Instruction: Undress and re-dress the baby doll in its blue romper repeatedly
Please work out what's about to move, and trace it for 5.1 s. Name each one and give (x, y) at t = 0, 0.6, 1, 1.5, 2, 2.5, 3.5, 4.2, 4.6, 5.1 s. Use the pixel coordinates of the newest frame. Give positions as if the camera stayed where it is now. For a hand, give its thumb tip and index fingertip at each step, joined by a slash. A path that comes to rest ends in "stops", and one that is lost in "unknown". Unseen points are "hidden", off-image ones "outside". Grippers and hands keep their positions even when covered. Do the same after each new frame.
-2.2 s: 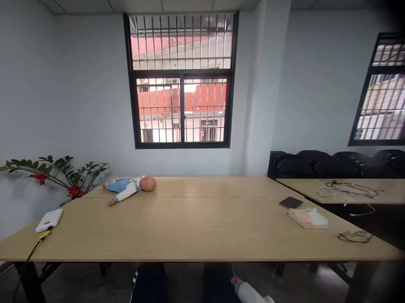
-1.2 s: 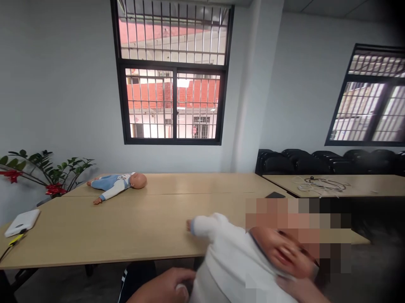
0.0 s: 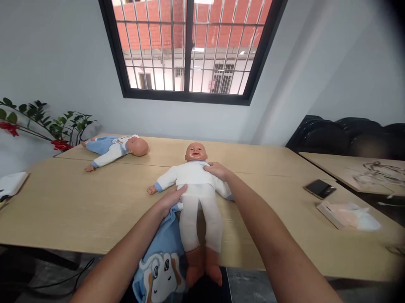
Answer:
baby doll in white top: (197, 190) (199, 181) (198, 183) (198, 183) (198, 183) (198, 183) (198, 183) (198, 183) (198, 183) (194, 178)
blue romper with puppy picture: (161, 265) (173, 246) (173, 252) (171, 253) (203, 212) (204, 186) (204, 224) (202, 221) (204, 231) (205, 232)
left hand: (189, 183)/(191, 184) (192, 177)/(194, 182) (191, 179)/(193, 186) (172, 189)/(173, 197) (163, 168)/(162, 160) (191, 206)/(189, 199) (185, 180)/(191, 179) (196, 204)/(187, 200) (197, 246)/(207, 227) (208, 221)/(209, 226)
right hand: (202, 170)/(204, 171) (207, 166)/(207, 170) (189, 189)/(188, 186) (166, 276)/(159, 272) (249, 185)/(245, 185) (224, 190)/(235, 174) (191, 183)/(194, 185) (201, 184)/(201, 185) (196, 188)/(202, 200) (188, 200)/(194, 198)

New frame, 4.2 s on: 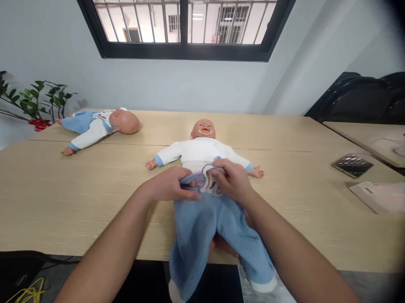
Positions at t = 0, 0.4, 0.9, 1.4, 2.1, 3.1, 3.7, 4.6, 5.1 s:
baby doll in white top: (202, 157) (202, 157) (200, 162) (206, 149) (210, 152) (213, 155) stops
blue romper with puppy picture: (212, 221) (215, 234) (218, 236) (211, 242) (211, 233) (198, 227) (197, 230) (202, 210) (202, 210)
left hand: (204, 198)/(190, 191) (207, 263)/(219, 228) (222, 223)/(223, 226) (211, 240)/(221, 226) (200, 196)/(209, 190) (192, 178)/(185, 167) (184, 190)/(187, 191) (194, 182)/(198, 183) (190, 178)/(185, 176)
right hand: (210, 170)/(209, 170) (202, 174)/(210, 187) (192, 189)/(199, 185) (209, 148)/(203, 152) (200, 180)/(203, 156) (191, 176)/(193, 175) (190, 176)/(192, 178) (208, 171)/(204, 167) (208, 177)/(201, 171)

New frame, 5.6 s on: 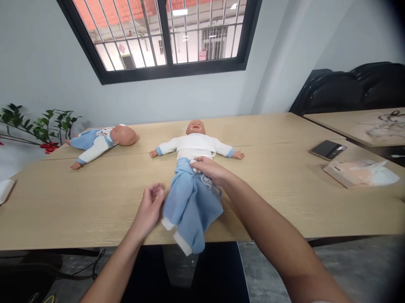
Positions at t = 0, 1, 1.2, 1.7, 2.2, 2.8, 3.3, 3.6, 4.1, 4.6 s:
blue romper with puppy picture: (192, 202) (190, 205) (190, 206) (190, 203) (189, 202) (185, 201) (182, 195) stops
left hand: (164, 187)/(161, 183) (183, 178)/(184, 178) (185, 174)/(185, 174) (186, 166)/(188, 169) (169, 194)/(178, 195) (173, 176)/(175, 175) (162, 199)/(156, 186) (162, 198)/(146, 203) (152, 194)/(148, 196) (165, 197)/(159, 191)
right hand: (189, 165)/(191, 165) (186, 182)/(187, 180) (188, 183)/(186, 183) (190, 180)/(184, 181) (183, 179)/(182, 179) (182, 180)/(181, 179) (182, 174)/(180, 171) (180, 175)/(178, 171) stops

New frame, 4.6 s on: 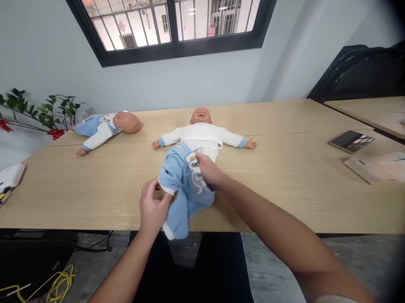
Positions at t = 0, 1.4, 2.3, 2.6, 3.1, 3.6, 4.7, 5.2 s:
blue romper with puppy picture: (187, 185) (193, 185) (200, 170) (200, 169) (200, 172) (200, 171) (206, 169) (201, 167)
left hand: (171, 187)/(165, 180) (169, 189)/(165, 193) (184, 199)/(173, 203) (181, 200)/(173, 204) (185, 152)/(185, 159) (217, 146)/(213, 146) (219, 149)/(219, 151) (212, 157)/(223, 147)
right hand: (186, 167)/(184, 162) (206, 157)/(206, 159) (223, 131)/(221, 140) (225, 136)/(226, 152) (222, 150)/(221, 152) (229, 135)/(230, 141) (225, 131)/(219, 134) (216, 137)/(215, 139)

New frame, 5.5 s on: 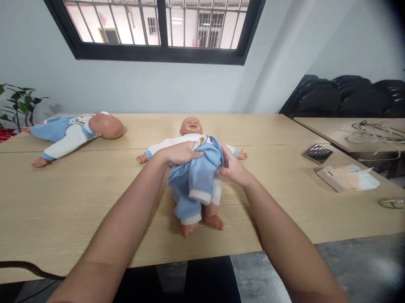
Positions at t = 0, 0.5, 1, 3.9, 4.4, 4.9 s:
blue romper with puppy picture: (197, 177) (194, 178) (195, 179) hidden (220, 179) (219, 179)
left hand: (208, 154)/(211, 153) (206, 170)/(212, 158) (208, 160)/(214, 155) unknown
right hand: (221, 170)/(209, 139) (208, 162)/(207, 141) (214, 157)/(209, 151) (216, 154)/(215, 155) unknown

